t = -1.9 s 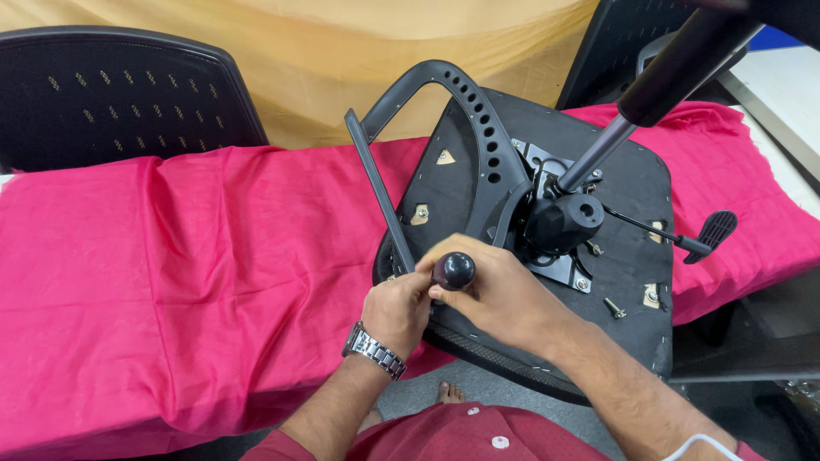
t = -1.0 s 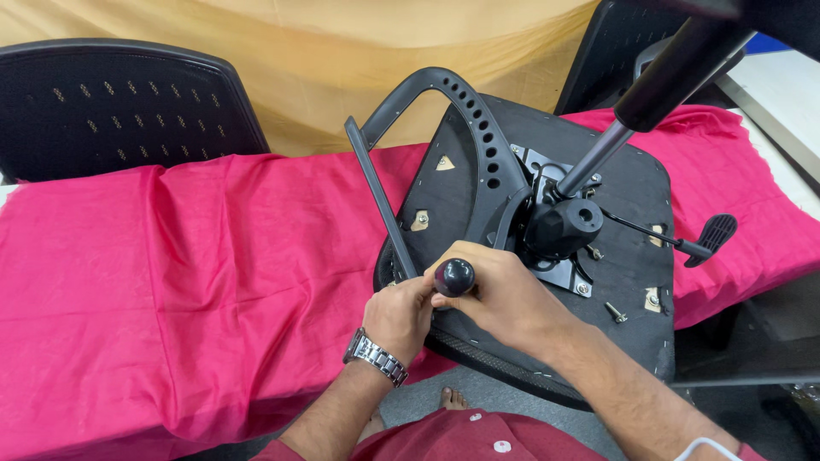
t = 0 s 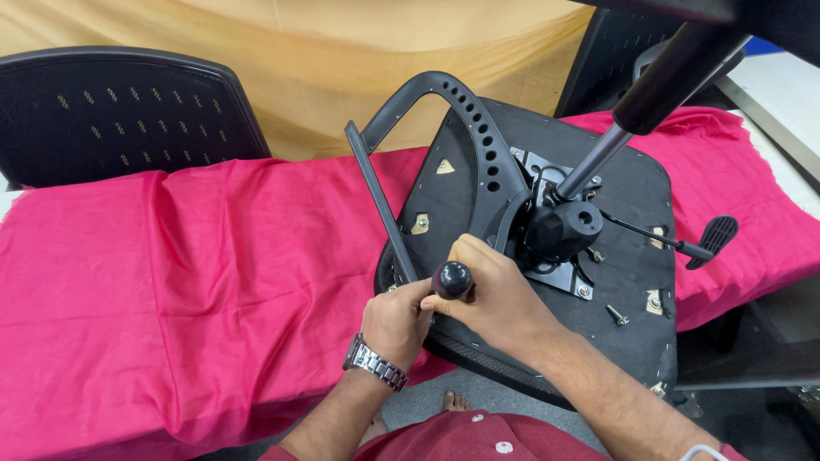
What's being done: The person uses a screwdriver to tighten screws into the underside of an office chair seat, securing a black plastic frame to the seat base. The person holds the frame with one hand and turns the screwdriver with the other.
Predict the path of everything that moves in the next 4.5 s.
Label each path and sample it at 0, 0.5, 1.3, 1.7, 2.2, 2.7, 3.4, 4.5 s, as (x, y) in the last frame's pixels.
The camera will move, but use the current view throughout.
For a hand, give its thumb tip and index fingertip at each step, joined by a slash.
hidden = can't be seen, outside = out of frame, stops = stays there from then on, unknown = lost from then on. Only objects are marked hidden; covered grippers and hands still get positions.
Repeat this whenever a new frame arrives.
dark-handled screwdriver: (450, 280) (452, 272) (457, 261) (450, 262) (460, 266) (463, 273) (481, 295) (446, 261)
right hand: (428, 307)/(456, 279) (425, 300)/(458, 278) (433, 293)/(456, 273) (440, 293)/(428, 255) (435, 298)/(442, 280) (433, 306)/(440, 283) (441, 310)/(473, 287) (440, 297)/(444, 270)

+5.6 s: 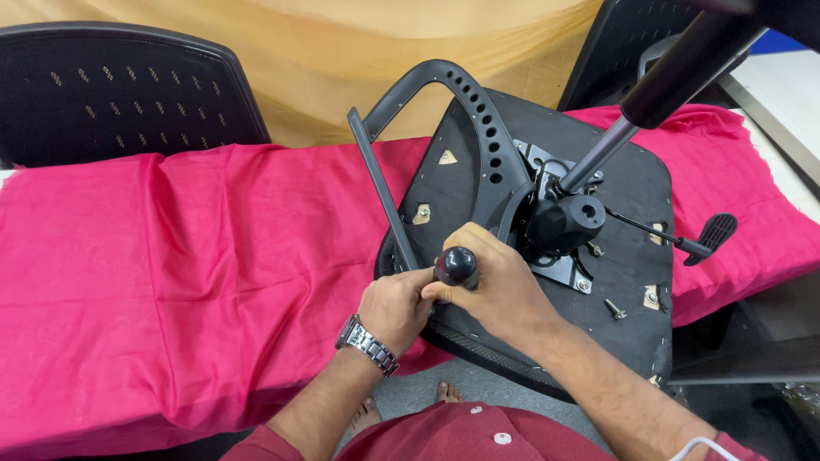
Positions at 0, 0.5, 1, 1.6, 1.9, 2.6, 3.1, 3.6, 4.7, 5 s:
dark-handled screwdriver: (454, 268) (478, 257) (476, 265) (463, 254) (467, 244) (463, 258) (459, 263) (455, 258) (479, 255) (464, 248)
right hand: (425, 295)/(450, 266) (426, 279)/(464, 261) (425, 290)/(458, 267) (435, 288)/(448, 259) (432, 278)/(463, 255) (440, 289)/(442, 269) (435, 297)/(444, 268) (437, 292)/(451, 266) (430, 284)/(463, 260) (442, 282)/(457, 260)

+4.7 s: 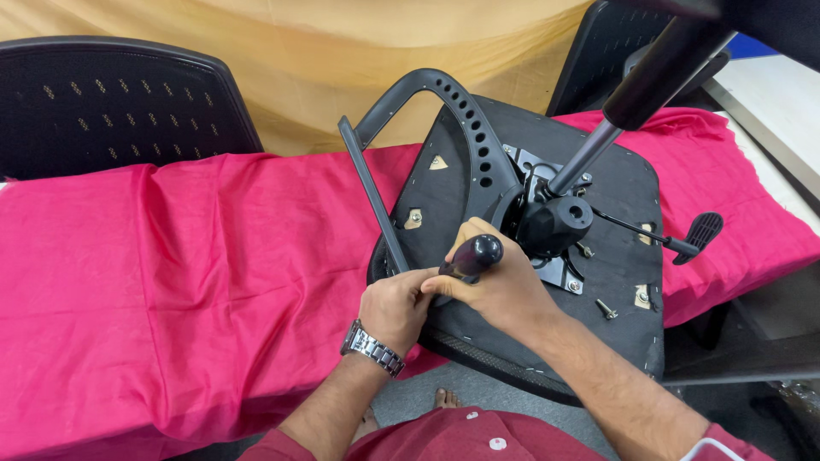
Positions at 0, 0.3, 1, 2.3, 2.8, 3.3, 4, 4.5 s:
dark-handled screwdriver: (471, 259) (456, 252) (455, 249) (481, 252) (472, 248) (494, 242) (495, 256) (465, 280)
left hand: (435, 283)/(444, 270) (434, 285)/(438, 274) (431, 285)/(435, 274) (431, 276)/(431, 267) (443, 282)/(435, 269) (446, 283)/(439, 258) (416, 283)/(427, 265) (431, 288)/(431, 277)
right hand: (424, 289)/(456, 264) (435, 287)/(449, 264) (433, 288)/(438, 260) (445, 277)/(448, 254) (447, 270)/(449, 249) (462, 267)/(465, 250) (465, 273)/(468, 258) (432, 303)/(454, 276)

